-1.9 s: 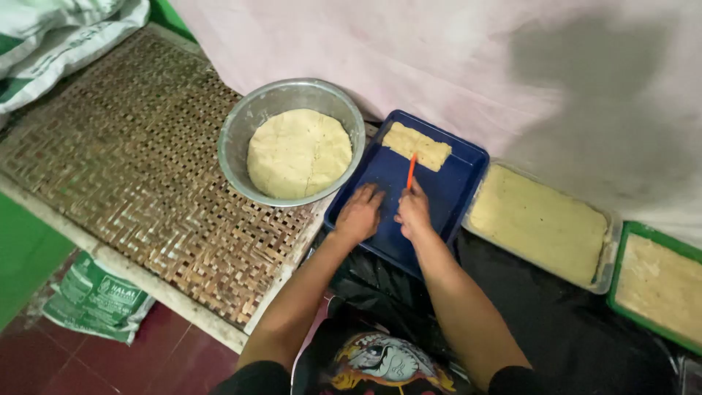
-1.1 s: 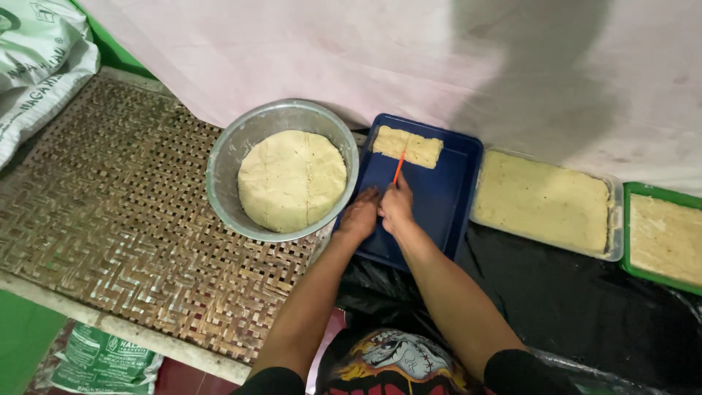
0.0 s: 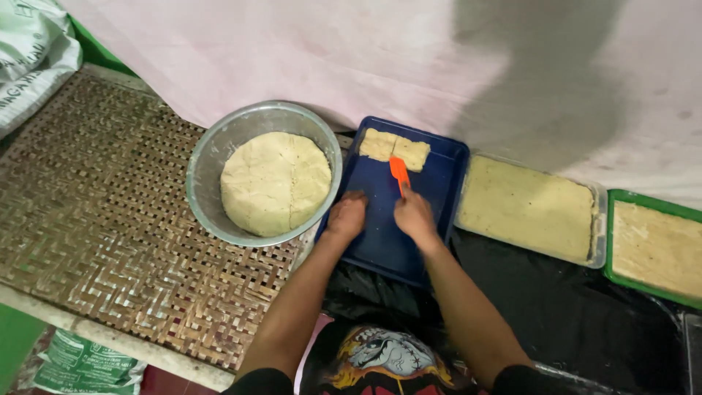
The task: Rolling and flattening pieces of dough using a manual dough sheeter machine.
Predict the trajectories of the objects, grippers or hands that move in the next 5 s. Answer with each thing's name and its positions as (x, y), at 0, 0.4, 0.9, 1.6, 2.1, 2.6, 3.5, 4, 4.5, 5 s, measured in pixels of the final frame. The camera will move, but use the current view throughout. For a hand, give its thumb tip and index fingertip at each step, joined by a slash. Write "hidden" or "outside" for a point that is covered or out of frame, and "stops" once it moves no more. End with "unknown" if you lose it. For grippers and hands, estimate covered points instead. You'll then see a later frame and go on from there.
orange plastic spatula: (401, 179) (432, 186) (431, 174) (452, 217) (491, 268) (546, 294) (548, 288) (473, 247) (430, 215) (423, 232)
flat square dough piece: (411, 154) (411, 154) (422, 155) (438, 198) (421, 250) (492, 308) (511, 322) (462, 297) (411, 253) (413, 249)
left hand: (359, 208)/(367, 205) (389, 196)/(404, 165) (397, 180)/(412, 152) (425, 213)/(427, 197) (406, 244)/(408, 240) (478, 294)/(477, 289) (503, 306)/(492, 301) (464, 286)/(452, 279) (408, 260)/(392, 239) (418, 276)/(413, 259)
right hand: (402, 200)/(400, 185) (436, 207)/(432, 200) (429, 194)/(425, 177) (463, 236)/(448, 221) (511, 300)/(501, 275) (533, 312)/(525, 312) (528, 314)/(528, 313) (470, 278)/(470, 271) (424, 242)/(426, 241) (439, 249)/(433, 229)

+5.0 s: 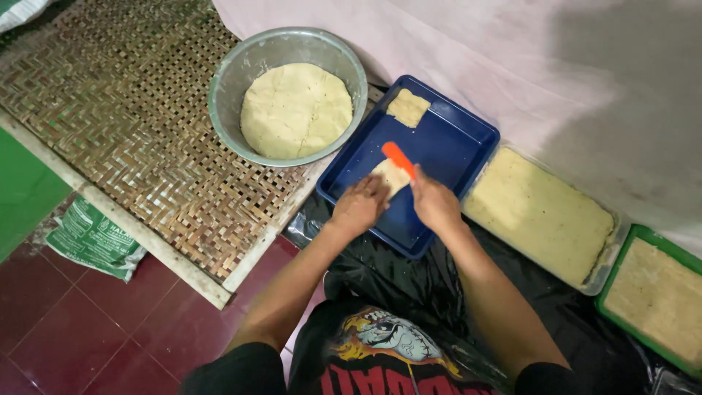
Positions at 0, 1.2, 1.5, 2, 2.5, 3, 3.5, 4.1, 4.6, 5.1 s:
orange plastic spatula: (406, 166) (421, 159) (423, 167) (450, 148) (351, 83) (308, 73) (297, 80) (289, 85) (287, 90) (283, 84)
left hand: (387, 204)/(388, 188) (383, 202)/(382, 191) (381, 197)/(379, 194) (340, 186)/(342, 183) (240, 118)/(224, 98) (248, 94)/(240, 76) (243, 92)/(236, 75) stops
right hand: (415, 185)/(417, 167) (425, 183)/(424, 165) (425, 184)/(426, 167) (450, 166)/(459, 147) (361, 90)/(361, 83) (310, 81)/(319, 72) (299, 79)/(307, 70) (292, 69)/(299, 72) (291, 77)/(291, 75) (290, 77)/(294, 79)

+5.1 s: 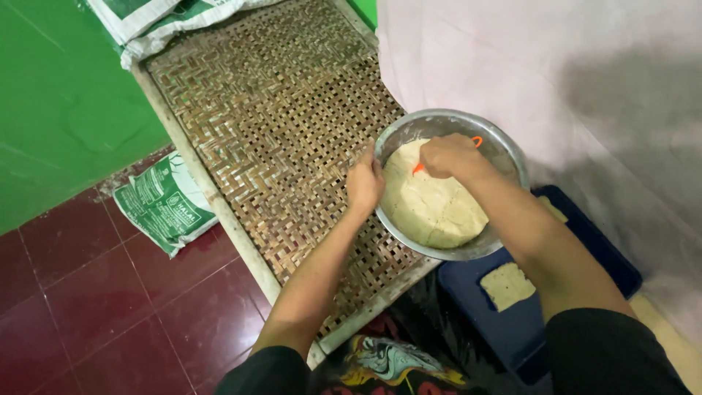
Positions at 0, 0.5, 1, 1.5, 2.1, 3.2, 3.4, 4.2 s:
orange plastic spatula: (421, 167) (426, 166) (441, 154) (432, 157) (433, 155) (442, 147) (443, 152) (430, 159)
right hand: (433, 165)/(432, 165) (434, 166)/(436, 165) (450, 155)/(455, 147) (448, 148)/(448, 146) (446, 156)/(449, 157) (456, 149)/(460, 144) (454, 152)/(458, 148) (447, 163)/(448, 164)

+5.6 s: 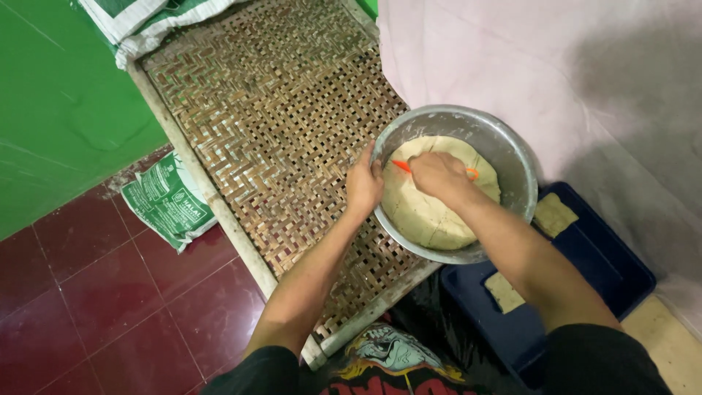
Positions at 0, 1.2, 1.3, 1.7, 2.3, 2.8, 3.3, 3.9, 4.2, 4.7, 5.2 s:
orange plastic spatula: (407, 167) (398, 166) (395, 165) (401, 165) (410, 172) (403, 170) (400, 168) (415, 167) (442, 135) (437, 138) (412, 167)
right hand: (418, 165)/(420, 175) (412, 164)/(415, 172) (408, 161)/(414, 167) (417, 166)/(423, 167) (422, 180)/(425, 180) (416, 177)/(419, 177) (415, 163)/(420, 169) (428, 152)/(432, 159) (418, 161)/(424, 165) (414, 164)/(423, 173) (424, 161)/(430, 167)

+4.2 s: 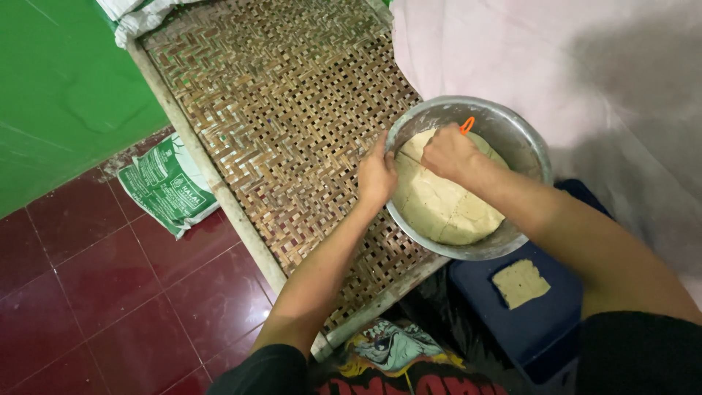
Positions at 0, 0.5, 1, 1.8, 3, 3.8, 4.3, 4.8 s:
orange plastic spatula: (465, 128) (460, 131) (431, 160) (446, 146) (461, 126) (451, 140) (445, 141) (441, 148)
right hand: (438, 153)/(444, 158) (433, 157)/(441, 167) (444, 154)/(450, 161) (452, 131)/(463, 148) (472, 123)/(483, 124) (465, 136)/(474, 142) (456, 130)/(468, 141) (447, 131)/(463, 147)

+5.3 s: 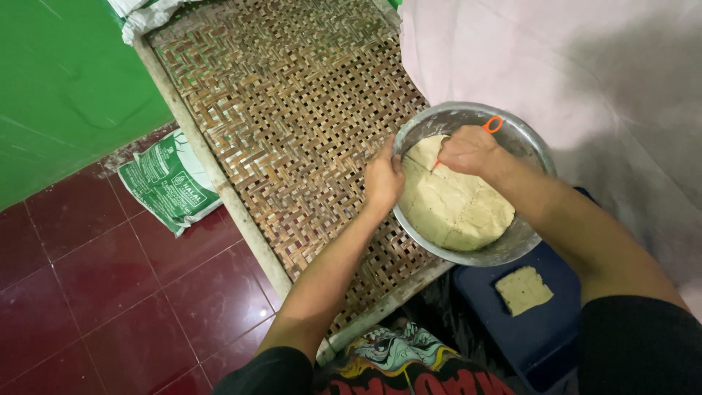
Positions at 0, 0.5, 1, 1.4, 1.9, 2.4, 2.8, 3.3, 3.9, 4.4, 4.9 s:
orange plastic spatula: (440, 162) (440, 169) (487, 133) (460, 127) (459, 137) (468, 160) (471, 187) (493, 195) (493, 218) (564, 322) (564, 322)
thick dough wedge: (424, 150) (424, 150) (424, 150) (424, 150) (424, 150) (442, 165) (437, 178) (435, 181) (429, 191) (489, 251) (569, 387)
left hand: (399, 159)/(395, 136) (399, 160)/(395, 137) (404, 161)/(403, 138) (403, 157)/(401, 132) (406, 159)/(405, 137) (406, 161)/(407, 131) (422, 174)/(436, 156) (421, 168)/(437, 156) (407, 193)/(420, 166) (463, 250)/(484, 205) (527, 363)/(521, 298)
right hand: (450, 149)/(464, 161) (452, 162)/(459, 169) (499, 127)/(501, 134) (475, 124)/(476, 133) (470, 135)/(470, 140) (478, 161)/(482, 171) (484, 189)/(478, 188) (503, 203)/(485, 192) (491, 216)/(486, 206) (478, 260)/(505, 213) (521, 352)/(550, 332)

